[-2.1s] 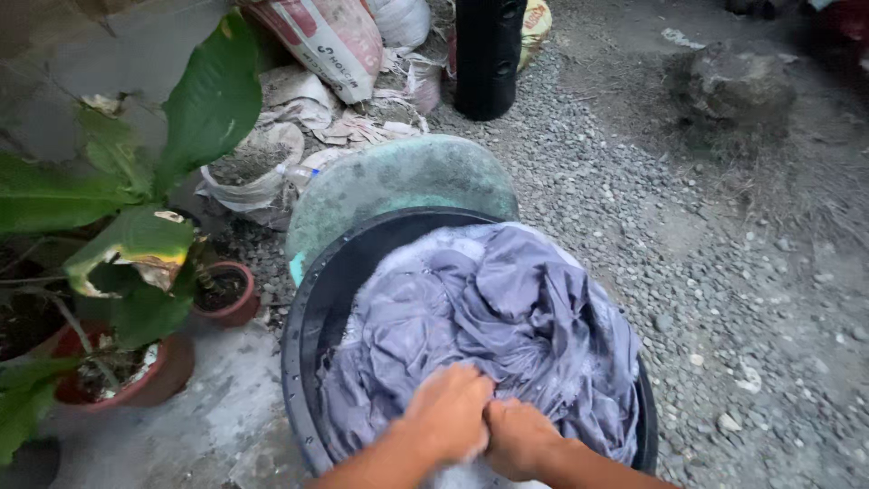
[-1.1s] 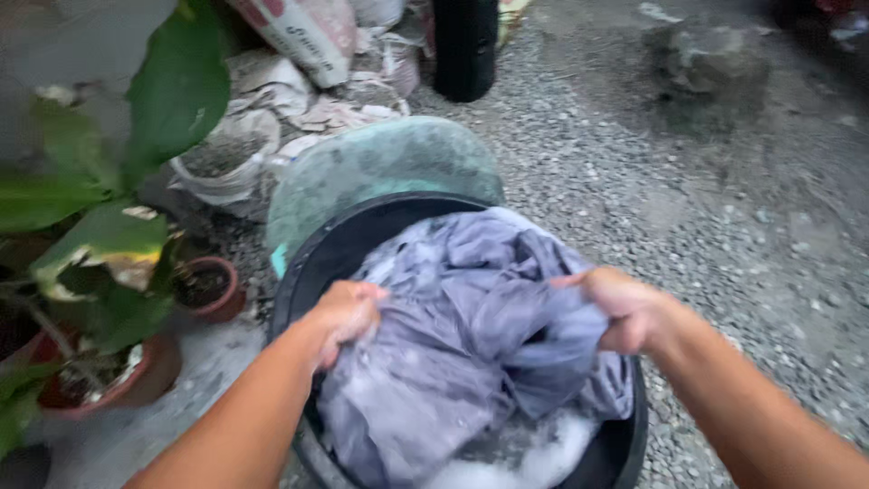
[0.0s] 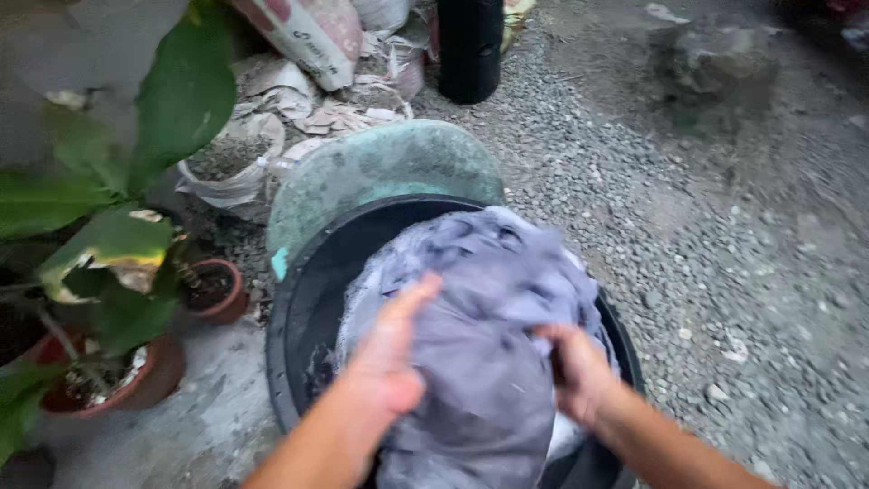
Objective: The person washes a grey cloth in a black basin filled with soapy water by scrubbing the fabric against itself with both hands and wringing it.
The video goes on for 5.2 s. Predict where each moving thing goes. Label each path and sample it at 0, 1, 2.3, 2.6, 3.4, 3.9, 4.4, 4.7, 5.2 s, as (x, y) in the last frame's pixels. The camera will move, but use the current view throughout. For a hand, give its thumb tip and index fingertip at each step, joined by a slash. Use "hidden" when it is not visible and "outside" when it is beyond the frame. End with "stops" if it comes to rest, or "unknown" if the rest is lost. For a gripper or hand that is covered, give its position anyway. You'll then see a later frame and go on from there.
grey cloth: (475, 346) (474, 347) (511, 332) (479, 348) (467, 347) (473, 350) (480, 337) (465, 335) (480, 327)
left hand: (441, 291)/(466, 301) (367, 324)/(354, 329) (459, 319)/(445, 304) (454, 316)/(465, 313) (385, 341)/(339, 327) (475, 373)/(463, 345) (463, 288)/(442, 283) (386, 175)/(394, 162) (521, 278)/(542, 288)
right hand: (533, 330)/(512, 332) (574, 428)/(578, 420) (594, 207)/(559, 221) (541, 341)/(550, 370) (510, 330)/(499, 336) (519, 372)/(501, 353) (553, 260)/(526, 253) (500, 318)/(502, 297) (522, 245)/(532, 262)

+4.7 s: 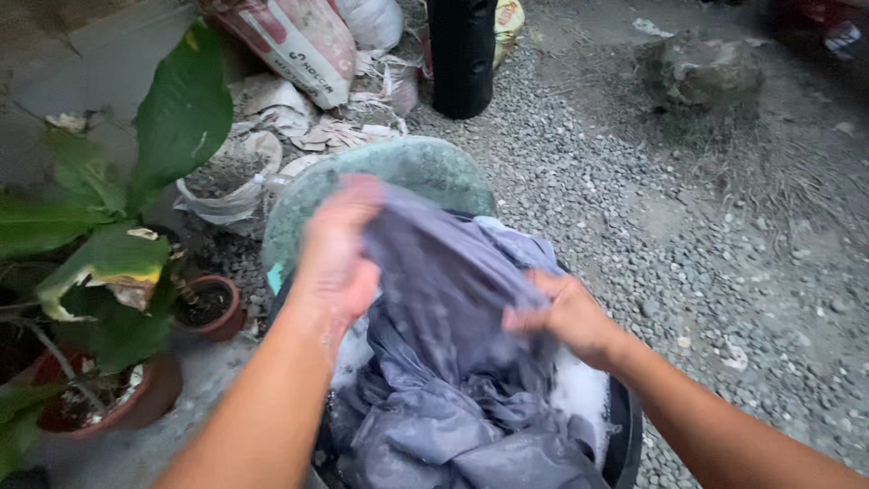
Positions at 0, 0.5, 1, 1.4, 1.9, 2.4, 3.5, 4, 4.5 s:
grey cloth: (451, 346) (471, 336) (480, 340) (475, 338) (488, 341) (482, 339) (470, 350) (474, 334) (487, 337)
left hand: (371, 188)/(380, 174) (513, 286)/(534, 296) (505, 288)/(518, 300) (516, 295)/(517, 306) (514, 276)/(508, 287) (516, 282)/(510, 293) (366, 227)/(381, 247) (479, 218)/(483, 206) (416, 246)/(443, 239)
right hand: (486, 329)/(490, 307) (511, 254)/(522, 271) (498, 268)/(513, 274) (494, 260)/(513, 277) (498, 247)/(515, 251) (504, 256)/(516, 264) (503, 326)/(502, 311) (510, 209)/(503, 218) (442, 247)/(443, 265)

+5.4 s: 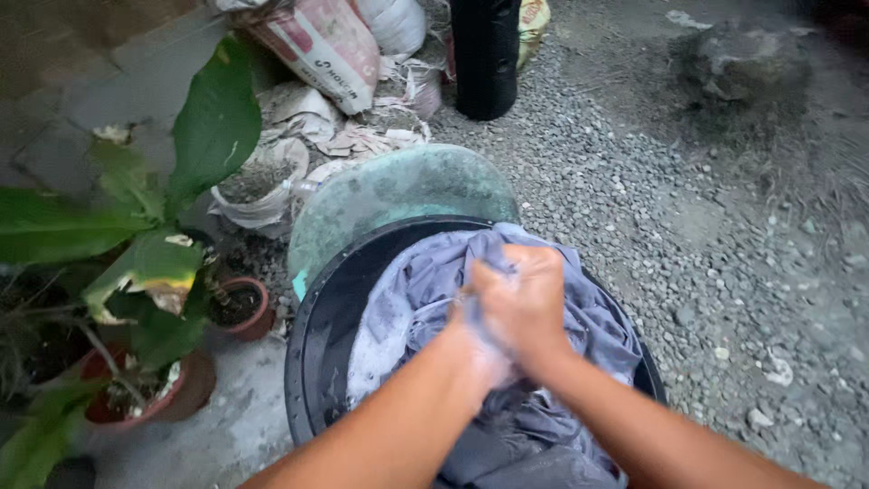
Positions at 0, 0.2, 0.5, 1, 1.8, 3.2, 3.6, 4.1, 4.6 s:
grey cloth: (502, 353) (503, 347) (503, 351) (503, 352) (472, 351) (495, 354) (483, 357) stops
left hand: (507, 275)/(535, 280) (536, 289)/(554, 297) (501, 271)/(529, 279) (508, 275)/(526, 289) (494, 299)/(484, 268) (492, 247)/(514, 250) (489, 264)/(511, 268) (511, 276)/(534, 281) (512, 289)/(536, 293)
right hand: (484, 277)/(490, 296) (529, 253)/(538, 274) (474, 273)/(494, 298) (482, 266)/(486, 288) (497, 467)/(488, 434) (457, 273)/(463, 283) (480, 297)/(501, 311) (500, 303)/(503, 311) (504, 289)/(510, 302)

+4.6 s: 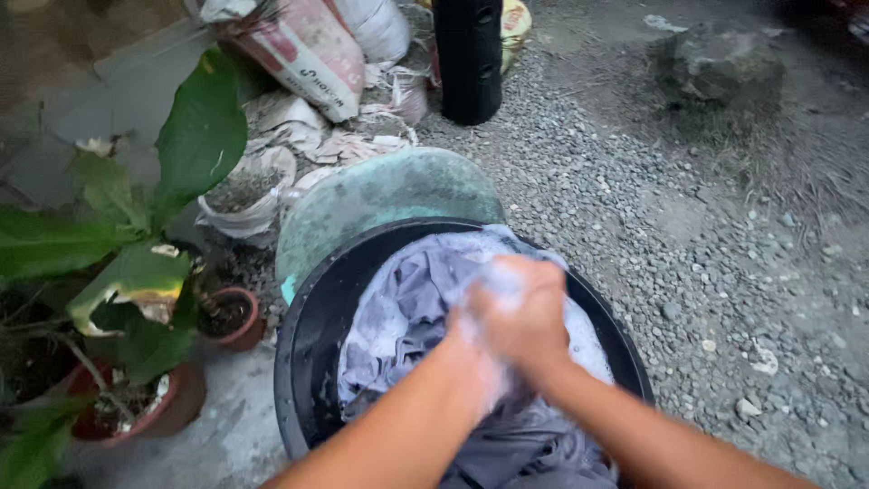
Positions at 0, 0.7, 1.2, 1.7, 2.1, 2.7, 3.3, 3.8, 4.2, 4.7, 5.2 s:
grey cloth: (472, 356) (475, 359) (473, 358) (477, 339) (472, 348) (477, 351) (485, 367) (445, 384) (461, 362) (463, 338) (452, 322)
left hand: (495, 285)/(518, 288) (483, 327)/(506, 338) (497, 363)/(469, 340) (361, 190)/(398, 198) (471, 246)/(501, 253) (482, 260)/(511, 264) (435, 275)/(413, 269) (379, 321)/(345, 318) (401, 406)/(389, 404) (424, 284)/(425, 283) (444, 393)/(420, 309)
right hand: (481, 285)/(488, 298) (514, 320)/(527, 338) (520, 329)/(515, 332) (546, 248)/(539, 246) (487, 234)/(496, 226) (481, 274)/(485, 275) (545, 315)/(568, 305) (451, 478)/(417, 360) (506, 365)/(450, 342) (533, 411)/(519, 417) (500, 405)/(472, 290)

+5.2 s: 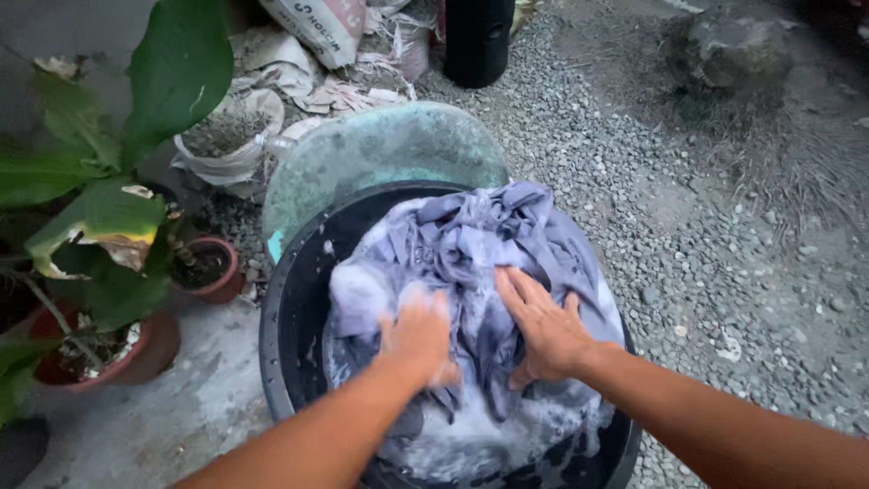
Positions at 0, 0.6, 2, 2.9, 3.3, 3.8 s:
grey cloth: (472, 302) (480, 330) (457, 310) (482, 324) (472, 306) (498, 332)
left hand: (456, 372)/(439, 285) (395, 336)/(399, 344) (395, 265)/(387, 275) (390, 336)/(382, 309) (493, 345)/(477, 346) (466, 328)/(441, 339)
right hand: (516, 390)/(498, 271) (568, 235)/(556, 250) (550, 195)/(524, 207) (570, 302)/(575, 283) (562, 297)/(564, 298) (548, 255)/(540, 256)

